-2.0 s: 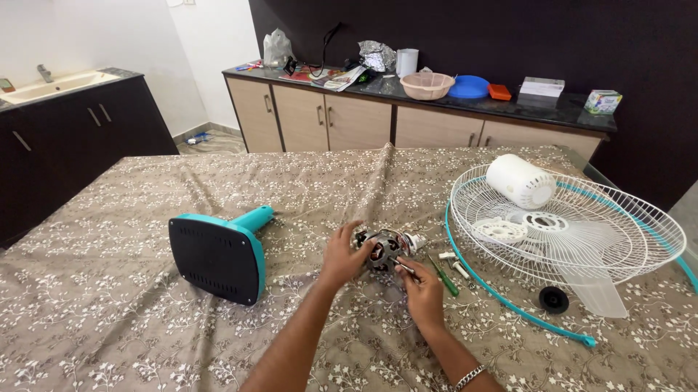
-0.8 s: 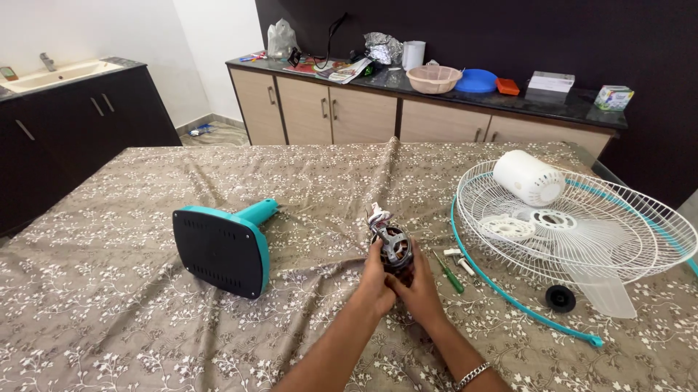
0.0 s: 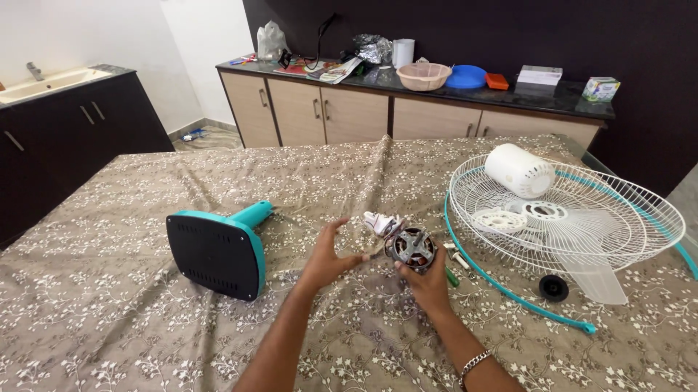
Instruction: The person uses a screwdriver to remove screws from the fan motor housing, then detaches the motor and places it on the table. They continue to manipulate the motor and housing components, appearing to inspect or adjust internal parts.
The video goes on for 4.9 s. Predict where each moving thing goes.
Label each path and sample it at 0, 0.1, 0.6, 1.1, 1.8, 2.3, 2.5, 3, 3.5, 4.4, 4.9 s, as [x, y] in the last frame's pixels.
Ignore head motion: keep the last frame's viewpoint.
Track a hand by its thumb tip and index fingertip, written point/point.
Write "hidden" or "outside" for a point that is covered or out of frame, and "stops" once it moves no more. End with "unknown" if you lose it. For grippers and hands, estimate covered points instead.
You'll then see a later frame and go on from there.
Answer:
metal fan motor: [411, 247] [406, 250] [381, 266] [373, 266] [377, 253] [378, 253] [378, 250] [375, 247] [370, 252] hidden hidden
round white perforated motor cover: [499, 220] [499, 220] [499, 220] [499, 220] [499, 220] [499, 220] [499, 220] [488, 212] [399, 225] [371, 255] [372, 254]
left hand: [369, 260]/[347, 222] [365, 268]/[348, 216] [361, 293]/[358, 240] [365, 291]/[354, 250] [373, 275]/[358, 239] [371, 277]/[360, 242] [371, 275]/[360, 240] [370, 269]/[355, 235] [367, 270]/[357, 239] [350, 262]/[339, 234] [357, 269]/[363, 242]
right hand: [398, 264]/[424, 243] [392, 267]/[414, 240] [376, 291]/[396, 249] [373, 294]/[387, 242] [400, 269]/[405, 249] [502, 215]/[484, 200] [504, 230]/[489, 212] [501, 225]/[501, 221] [423, 243]/[426, 219] [379, 273]/[401, 242] [380, 269]/[377, 258]

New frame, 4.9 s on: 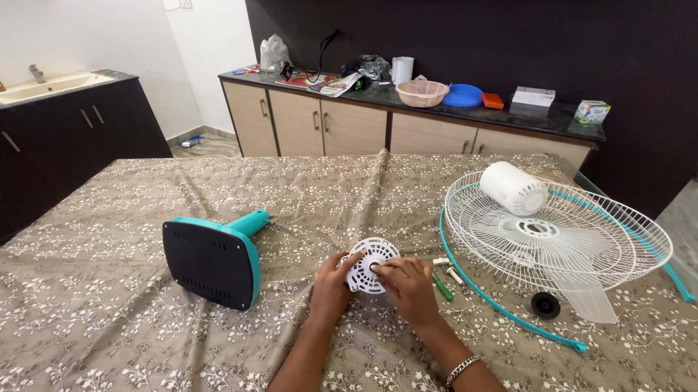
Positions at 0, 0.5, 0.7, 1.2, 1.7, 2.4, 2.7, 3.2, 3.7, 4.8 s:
left hand: [355, 279]/[361, 253] [376, 286]/[364, 253] [369, 282]/[364, 258] [373, 284]/[369, 265] [371, 282]/[370, 272] [370, 280]/[367, 270] [370, 277]/[366, 269] [374, 278]/[370, 269] [370, 277]/[370, 268] [367, 277]/[368, 269]
right hand: [378, 280]/[375, 269] [378, 282]/[377, 271] [375, 285]/[373, 275] [376, 285]/[372, 279] [376, 287]/[370, 280] [386, 290]/[394, 256] [371, 302]/[400, 248] [371, 300]/[388, 252] [371, 297]/[381, 254] [369, 299]/[379, 258]

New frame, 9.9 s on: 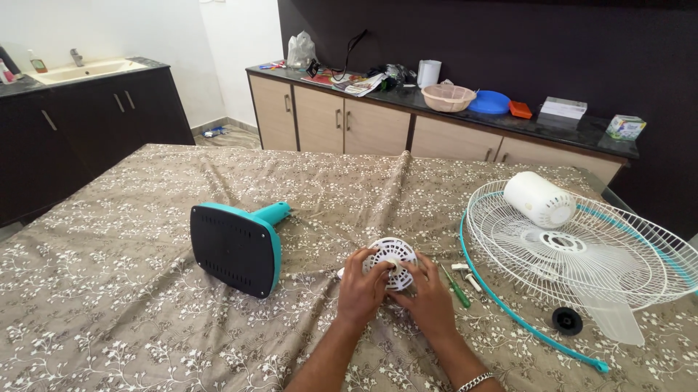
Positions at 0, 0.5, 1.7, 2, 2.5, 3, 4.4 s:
right hand: [390, 294]/[406, 262] [390, 295]/[401, 260] [443, 265]/[447, 259] [477, 263]/[477, 259] [480, 276]/[482, 274] [481, 281]/[486, 284] [454, 268]/[455, 266]

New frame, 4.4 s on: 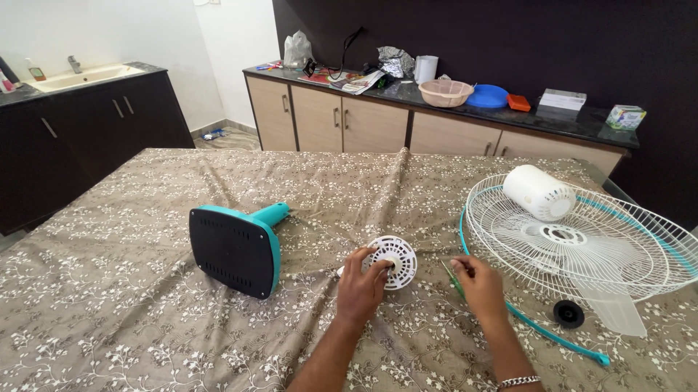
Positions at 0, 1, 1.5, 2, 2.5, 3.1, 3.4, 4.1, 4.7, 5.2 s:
right hand: [453, 265]/[454, 263] [413, 269]/[407, 262] [407, 274]/[403, 267] [402, 264]/[399, 260] [388, 254]/[391, 249] [386, 252]/[385, 250] [383, 251]/[387, 249] [388, 254]/[387, 248] [386, 253]/[388, 250] [427, 236]/[433, 232]

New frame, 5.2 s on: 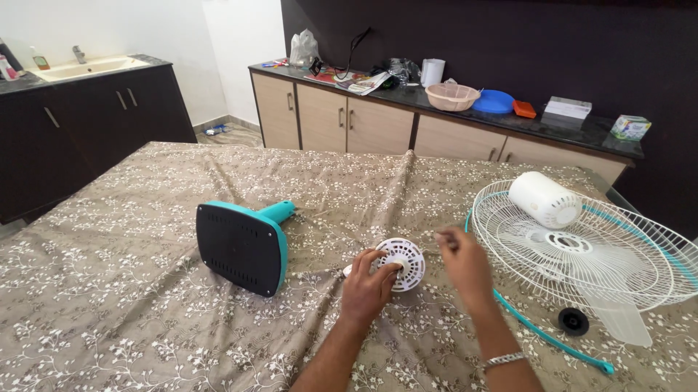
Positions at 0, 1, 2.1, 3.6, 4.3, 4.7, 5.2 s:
green-handled screwdriver: hidden [423, 245] [417, 268] [394, 266] [398, 276] [403, 277] [398, 264]
right hand: [435, 240]/[441, 236] [428, 246]/[425, 243] [414, 274]/[418, 263] [392, 283]/[384, 265] [383, 285]/[381, 273] [387, 285]/[385, 273] [394, 281]/[388, 263]

